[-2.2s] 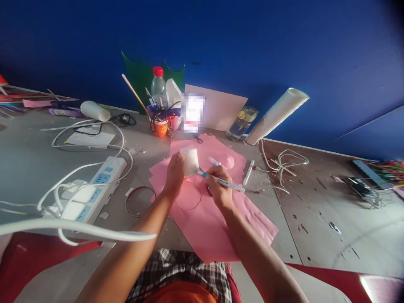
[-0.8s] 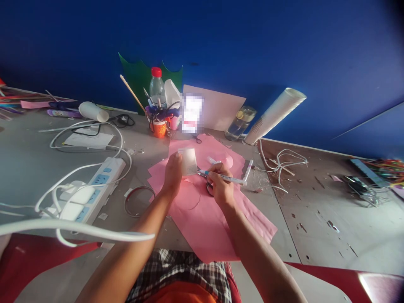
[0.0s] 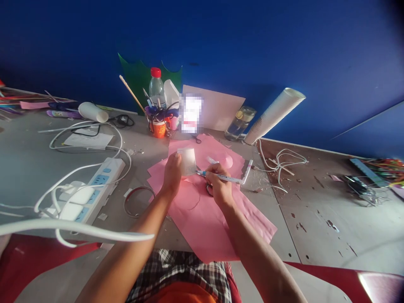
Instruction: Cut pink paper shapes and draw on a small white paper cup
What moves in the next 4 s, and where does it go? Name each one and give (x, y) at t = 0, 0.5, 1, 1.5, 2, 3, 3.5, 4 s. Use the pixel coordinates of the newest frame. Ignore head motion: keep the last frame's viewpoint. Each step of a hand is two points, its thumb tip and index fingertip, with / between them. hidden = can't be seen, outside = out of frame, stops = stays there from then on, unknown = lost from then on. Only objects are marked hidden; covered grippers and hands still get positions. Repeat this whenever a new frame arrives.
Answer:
white marker with a blue band: (220, 177) (222, 176) (217, 181) (216, 182) (220, 180) (214, 183) stops

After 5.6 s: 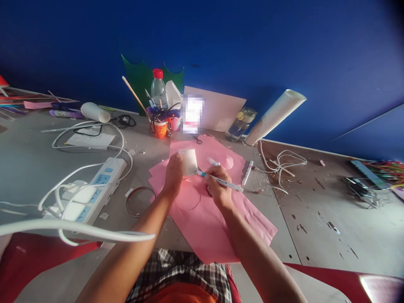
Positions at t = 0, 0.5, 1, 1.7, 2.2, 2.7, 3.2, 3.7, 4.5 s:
white marker with a blue band: (220, 180) (222, 180) (226, 173) stops
left hand: (181, 152)/(186, 159) (180, 153)/(185, 164) (182, 152)/(190, 156) (175, 151)/(194, 158) (171, 153)/(192, 158) (183, 154)/(197, 162) (181, 151)/(191, 156) (181, 151)/(192, 156) (183, 152)/(196, 160)
right hand: (207, 175)/(206, 176) (208, 174)/(208, 175) (217, 167)/(218, 172) (217, 168)/(217, 172) (216, 168)/(216, 172) (216, 168)/(217, 172) (217, 166)/(217, 172) (213, 169)/(212, 168) (207, 172)/(208, 176)

